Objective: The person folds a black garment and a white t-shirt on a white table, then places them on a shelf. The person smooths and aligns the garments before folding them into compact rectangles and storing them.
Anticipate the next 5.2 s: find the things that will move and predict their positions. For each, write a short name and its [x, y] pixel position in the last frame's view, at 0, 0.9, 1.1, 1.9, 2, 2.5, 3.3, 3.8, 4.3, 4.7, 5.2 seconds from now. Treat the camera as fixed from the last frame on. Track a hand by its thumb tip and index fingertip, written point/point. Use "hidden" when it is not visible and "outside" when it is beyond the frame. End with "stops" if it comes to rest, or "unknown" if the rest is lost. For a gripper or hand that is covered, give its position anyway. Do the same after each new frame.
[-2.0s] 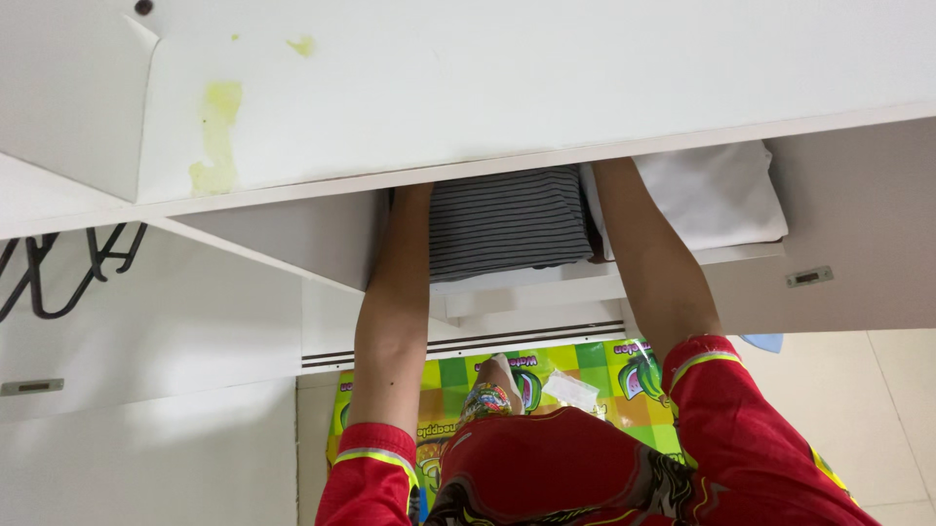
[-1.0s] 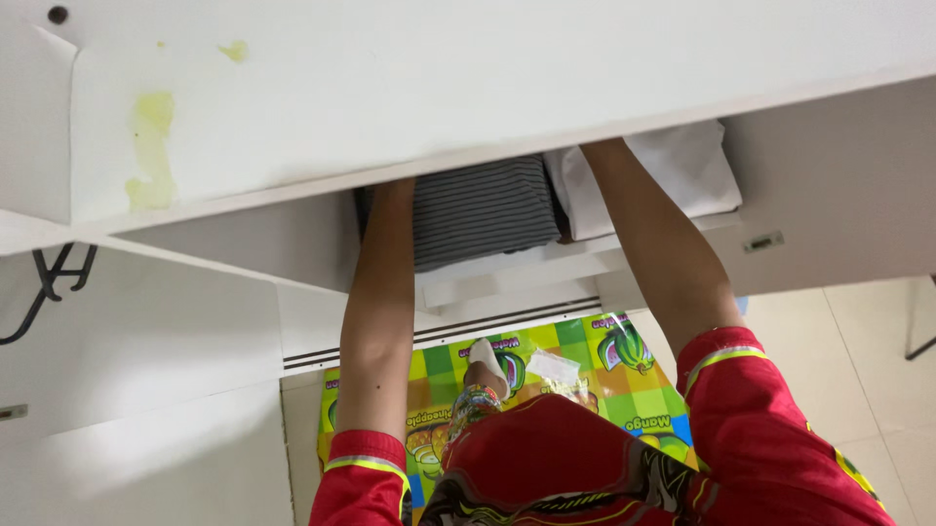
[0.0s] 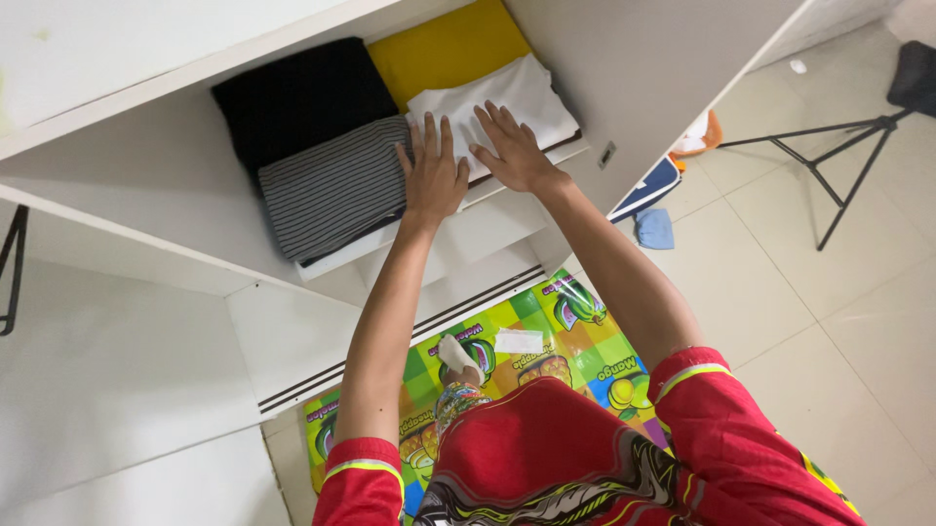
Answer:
left hand: [466, 164]/[444, 120] [744, 254]/[756, 239] [796, 304]/[821, 286] outside outside outside outside outside outside outside outside
right hand: [476, 152]/[480, 113] [778, 270]/[808, 242] [851, 345]/[898, 329] outside outside outside outside outside outside outside outside

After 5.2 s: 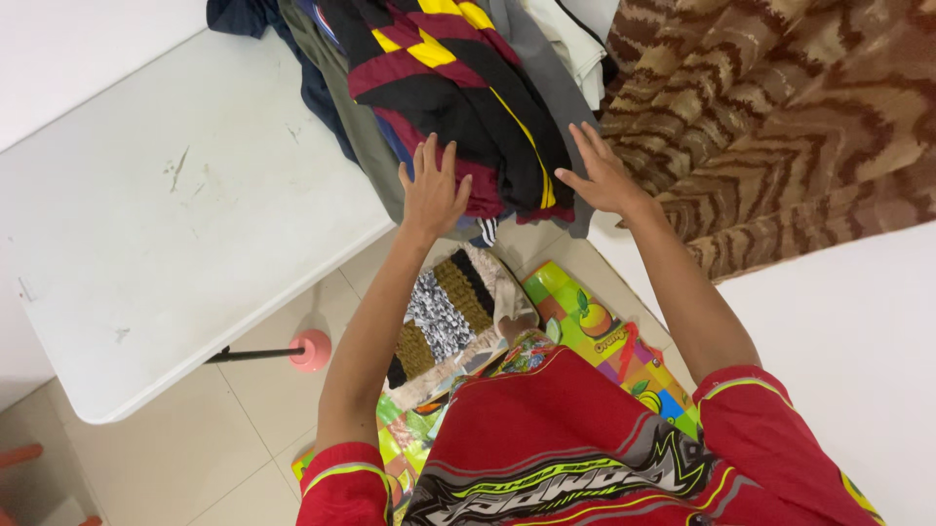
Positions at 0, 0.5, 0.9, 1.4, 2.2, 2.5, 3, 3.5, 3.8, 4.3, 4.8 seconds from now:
white t-shirt with blue pocket logo: [567, 44] [567, 44] [522, 35] outside [434, 100] [455, 94] [326, 140] [244, 124] [213, 132] [250, 188] [292, 199]
left hand: [468, 178]/[451, 141] [468, 64]/[454, 15] [461, 70]/[449, 7] [456, 53]/[437, 21] [328, 5]/outside [336, 82]/[335, 64] [257, 98]/[277, 91] [121, 92]/[129, 81] outside [108, 240]/[87, 255] [247, 235]/[244, 238]
right hand: [559, 173]/[575, 124] [556, 42]/[566, 8] [540, 30]/[552, 13] outside [355, 92]/[346, 100] [373, 60]/[373, 59] [268, 176]/[285, 160] [212, 50]/[204, 9] outside [296, 87]/[290, 53] [304, 149]/[323, 127]

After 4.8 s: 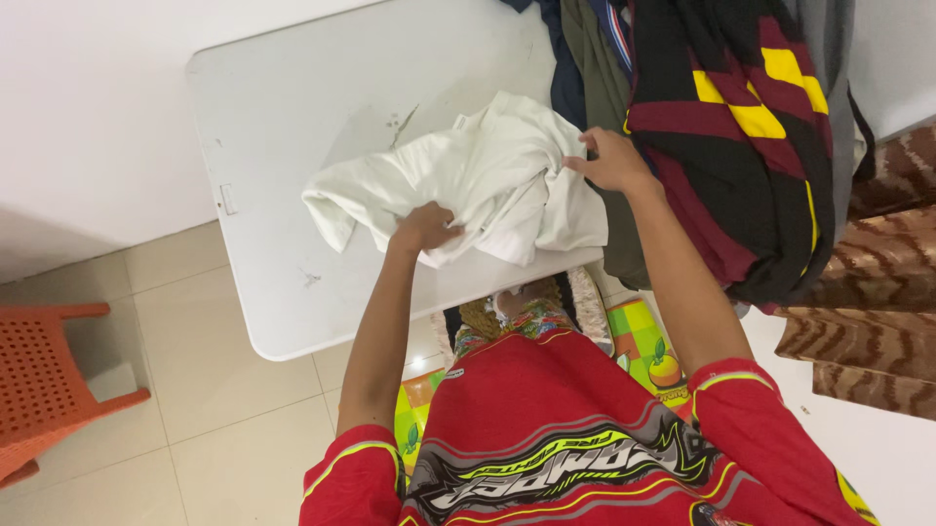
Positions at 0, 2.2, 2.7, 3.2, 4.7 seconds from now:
white t-shirt with blue pocket logo: [475, 183] [470, 104] [469, 153] [453, 152] [451, 245]
left hand: [464, 226]/[448, 222] [259, 54]/[244, 41] [209, 149]/[200, 82] [232, 137]/[209, 75] [303, 209]/[289, 202]

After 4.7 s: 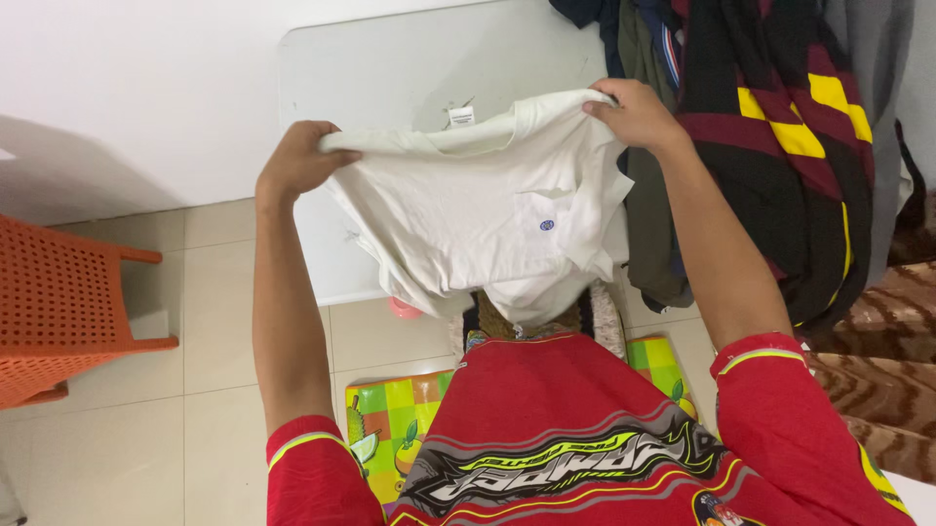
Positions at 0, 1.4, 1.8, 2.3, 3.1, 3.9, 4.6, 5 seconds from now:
white t-shirt with blue pocket logo: [483, 212] [469, 214] [466, 208] [452, 179] [453, 150] [454, 143] [459, 162] [461, 169]
left hand: [357, 154]/[346, 148] [410, 238]/[396, 211] [428, 210]/[401, 180] [414, 157]/[388, 127] [301, 155]/[266, 160] [373, 182]/[333, 184] [368, 252]/[341, 240] [335, 262]/[312, 254]
right hand: [581, 109]/[585, 101] [515, 225]/[532, 183] [508, 204]/[526, 168] [492, 150]/[509, 115] [591, 111]/[613, 94] [567, 139]/[598, 121] [591, 215]/[609, 209] [605, 216]/[620, 210]

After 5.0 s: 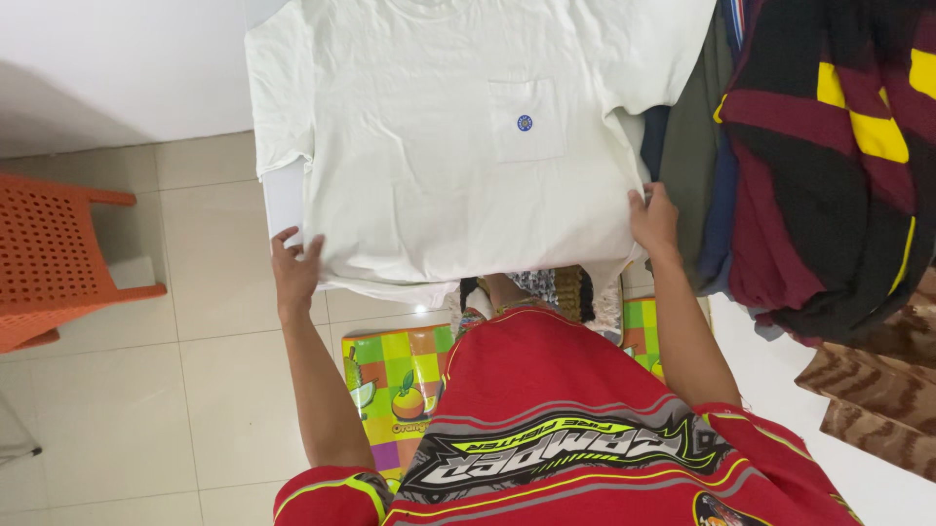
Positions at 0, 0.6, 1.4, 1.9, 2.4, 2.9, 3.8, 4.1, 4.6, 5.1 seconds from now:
white t-shirt with blue pocket logo: [468, 139] [469, 146] [462, 119] [463, 117] [462, 125] [448, 114] [452, 115] [447, 120] [447, 113] [445, 102]
left hand: [324, 245]/[297, 233] [361, 234]/[343, 206] [375, 142]/[335, 113] [380, 121]/[341, 88] [604, 160]/[614, 115] [614, 169]/[616, 128] [534, 116]/[539, 96] [507, 99]/[500, 58] [507, 93]/[505, 53] [525, 104]/[532, 54]
right hand: [629, 199]/[645, 191] [645, 252]/[655, 236] [586, 141]/[593, 110] [662, 65]/[707, 37] outside [562, 16]/outside [572, 119]/[591, 76] [585, 38]/[598, 20] outside [548, 24]/outside

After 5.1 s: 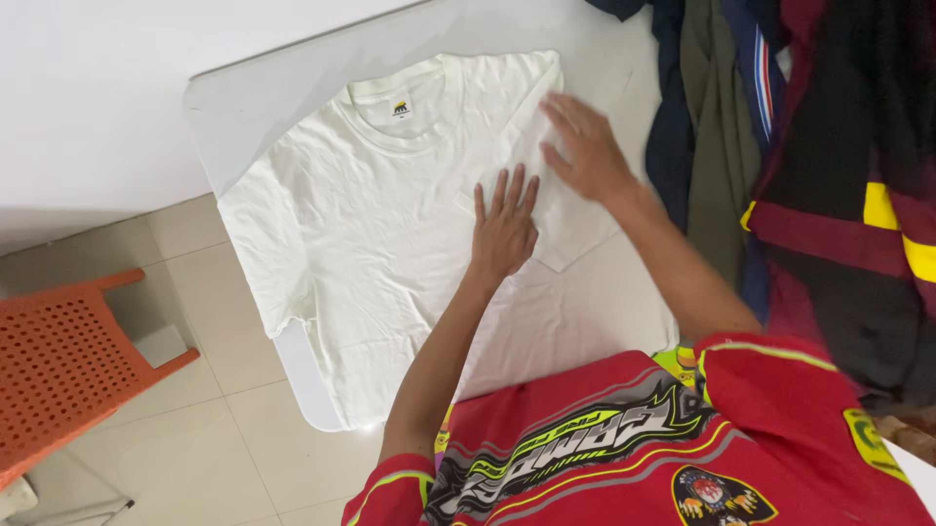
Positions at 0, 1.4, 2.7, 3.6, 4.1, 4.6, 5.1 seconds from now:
white t-shirt with blue pocket logo: [446, 245] [457, 256] [465, 279] [456, 258] [458, 254] [448, 248] [446, 240]
left hand: [530, 223]/[532, 175] [375, 351]/[345, 323] [364, 324]/[374, 287] [309, 328]/[304, 319] [304, 331]/[297, 323] [319, 324]/[283, 303] [345, 234]/[305, 212]
right hand: [546, 148]/[546, 106] [530, 331]/[531, 289] [528, 318]/[537, 271] [399, 212]/[404, 188] [298, 153]/[289, 129] [274, 165]/[269, 148] [372, 253]/[358, 202]

